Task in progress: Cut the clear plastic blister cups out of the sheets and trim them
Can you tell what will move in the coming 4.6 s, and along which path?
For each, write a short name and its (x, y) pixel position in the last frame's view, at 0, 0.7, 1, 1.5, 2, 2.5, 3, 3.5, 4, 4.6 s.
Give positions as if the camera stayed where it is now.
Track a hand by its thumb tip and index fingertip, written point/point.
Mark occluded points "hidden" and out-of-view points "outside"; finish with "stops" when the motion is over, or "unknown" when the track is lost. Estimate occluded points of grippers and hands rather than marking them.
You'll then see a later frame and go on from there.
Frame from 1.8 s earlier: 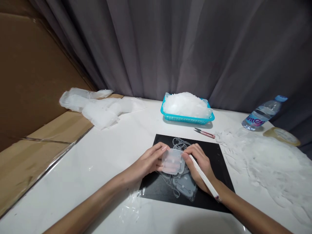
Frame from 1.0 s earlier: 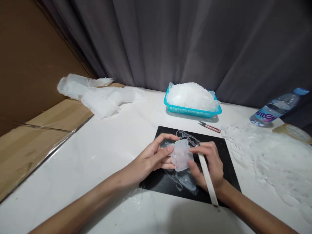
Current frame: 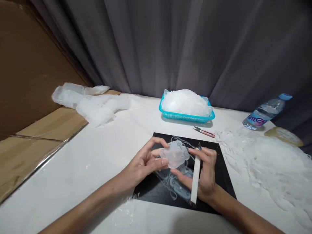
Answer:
white-handled craft knife: (196, 177) (196, 173) (194, 168) (188, 169) (192, 160) (199, 163) (198, 165) (214, 154) (227, 192) (221, 194)
clear plastic blister cup: (174, 155) (170, 152) (153, 130) hidden hidden hidden hidden hidden hidden hidden
clear plastic blister sheet with cut-out loops: (175, 181) (175, 181) (175, 181) (175, 181) (179, 168) (177, 175) (174, 171) (178, 162) (180, 158) (172, 158)
left hand: (167, 159)/(166, 148) (166, 154)/(163, 140) (153, 133)/(151, 122) (175, 99)/(171, 95) (175, 139)/(173, 135) (165, 147)/(159, 152) (159, 138)/(154, 123) (187, 187)/(186, 153) (180, 179)/(182, 173) (191, 198)/(179, 196)
right hand: (176, 166)/(190, 151) (175, 167)/(188, 147) (183, 154)/(187, 141) (183, 155)/(182, 141) (186, 147)/(183, 141) (188, 146)/(185, 149) (185, 150)/(183, 149) (196, 139)/(191, 139) (201, 186)/(198, 183) (194, 188)/(192, 185)

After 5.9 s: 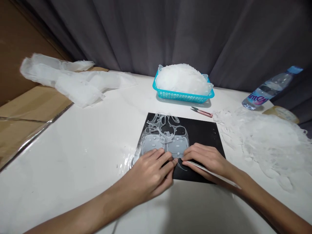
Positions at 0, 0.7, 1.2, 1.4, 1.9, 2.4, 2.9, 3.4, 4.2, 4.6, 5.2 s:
white-handled craft knife: (212, 173) (213, 173) (209, 181) (211, 180) (210, 184) (200, 179) (196, 186) (214, 182) (223, 163) (227, 158) (201, 172)
clear plastic blister sheet with cut-out loops: (164, 139) (165, 139) (166, 139) (165, 138) (165, 138) (163, 137) (164, 135) (164, 136) (164, 136) (166, 129) (170, 133)
clear plastic blister cup: hidden hidden hidden hidden hidden hidden hidden hidden hidden (162, 144) (168, 155)
left hand: (171, 168)/(177, 165) (171, 168)/(177, 164) (172, 168)/(178, 162) (173, 167)/(177, 162) (173, 166)/(176, 163) (175, 164)/(169, 177) (176, 153)/(178, 162) (169, 165)/(169, 171) (179, 162)/(170, 133) (166, 140)/(159, 143) (171, 144)/(168, 148)
right hand: (186, 163)/(184, 163) (187, 162)/(185, 162) (185, 163)/(182, 164) (187, 163)/(186, 165) (186, 164)/(181, 163) (181, 159)/(178, 151) (179, 163)/(175, 156) (186, 154)/(180, 151) (188, 152)/(181, 151) (199, 133)/(189, 133) (183, 147)/(179, 146)

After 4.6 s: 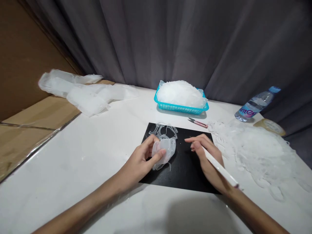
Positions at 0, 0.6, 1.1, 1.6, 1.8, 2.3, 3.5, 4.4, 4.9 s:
white-handled craft knife: (218, 166) (196, 179) (203, 185) (210, 177) (210, 177) (204, 189) (206, 189) (206, 191) (201, 194)
clear plastic blister sheet with cut-out loops: (166, 138) (169, 143) (171, 146) (175, 150) (177, 151) (177, 147) (173, 143) stops
clear plastic blister cup: (162, 152) (167, 163) (168, 168) (166, 160) (166, 164) (167, 161) (163, 157) (166, 162) (166, 163)
left hand: (166, 149)/(159, 151) (170, 152)/(167, 156) (174, 159)/(174, 164) (165, 146)/(163, 153) (168, 150)/(163, 156) (169, 150)/(166, 155) (172, 157)/(169, 155) (176, 163)/(172, 164) (177, 165)/(170, 169)
right hand: (195, 143)/(186, 143) (181, 155)/(177, 154) (181, 159)/(178, 162) (191, 155)/(187, 155) (191, 154)/(187, 148) (183, 167)/(182, 164) (183, 162)/(181, 167) stops

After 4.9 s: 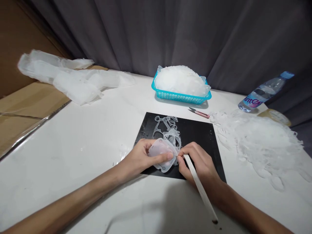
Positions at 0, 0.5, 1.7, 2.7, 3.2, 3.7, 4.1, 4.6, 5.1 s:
white-handled craft knife: (199, 186) (208, 162) (203, 190) (205, 200) (205, 201) (202, 197) (206, 193) (207, 194) (210, 192)
clear plastic blister sheet with cut-out loops: (171, 135) (178, 139) (172, 137) stops
clear plastic blister cup: (163, 155) (153, 157) (163, 161) (166, 159) (166, 159) (170, 161) (170, 157) (169, 155) (175, 153)
left hand: (175, 156)/(167, 160) (168, 158)/(157, 163) (174, 161)/(169, 168) (168, 179)/(172, 153) (167, 183)/(173, 152) (178, 183)/(176, 157) (181, 166)/(169, 154) (175, 162)/(174, 157) (167, 160)/(173, 156)
right hand: (183, 155)/(180, 159) (195, 140)/(192, 143) (180, 169)/(175, 157) (179, 172)/(175, 169) (182, 175)/(177, 168) (181, 169)/(175, 162) (180, 165)/(177, 159) (178, 166)/(171, 160) (184, 160)/(178, 157)

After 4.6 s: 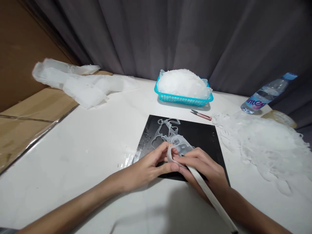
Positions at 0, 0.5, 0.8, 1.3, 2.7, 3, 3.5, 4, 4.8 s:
white-handled craft knife: (210, 195) (213, 193) (213, 192) (217, 197) (208, 172) (209, 173) (205, 178) (210, 176) (301, 132)
clear plastic blister cup: (172, 156) (178, 155) (180, 152) (177, 162) (168, 165) (170, 165) (156, 149) (168, 154) (265, 118)
left hand: (178, 163)/(177, 159) (170, 161)/(176, 158) (170, 161)/(175, 160) (176, 176)/(166, 170) (177, 159)/(174, 154) (177, 158)/(173, 155) (161, 136)/(156, 140) (170, 148)/(166, 148) (177, 166)/(183, 146)
right hand: (181, 167)/(175, 161) (187, 161)/(181, 159) (188, 161)/(182, 158) (184, 171)/(181, 165) (181, 160)/(176, 154) (181, 159)/(178, 161) (187, 152)/(184, 157) (189, 150)/(186, 146) (278, 109)/(277, 113)

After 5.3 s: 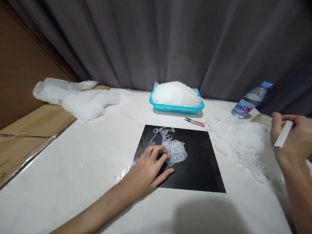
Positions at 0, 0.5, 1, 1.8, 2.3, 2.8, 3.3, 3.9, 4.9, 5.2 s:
white-handled craft knife: (284, 134) (212, 168) (199, 175) (200, 185) (190, 187) (185, 194) (191, 194) (202, 176) (184, 158) (182, 160)
clear plastic blister sheet with cut-out loops: (173, 148) (174, 149) (171, 152) (168, 159) (167, 152) (167, 151) (166, 153) (166, 149) (161, 142) (162, 142)
left hand: (172, 169)/(172, 158) (169, 162)/(177, 149) (169, 163)/(168, 149) (167, 166)/(169, 143) (172, 148)/(174, 140) (162, 174)/(165, 158) (158, 162)/(160, 162) (158, 165)/(170, 158) (153, 167)/(162, 162) (154, 167)/(162, 162)
right hand: (275, 117)/(274, 120) (191, 148)/(188, 149) (184, 157)/(179, 154) (179, 174)/(174, 166) (181, 167)/(175, 167) (179, 169)/(172, 170) (180, 170)/(176, 167) (179, 164)/(174, 159) (163, 161)/(167, 159) (163, 161)/(166, 160)

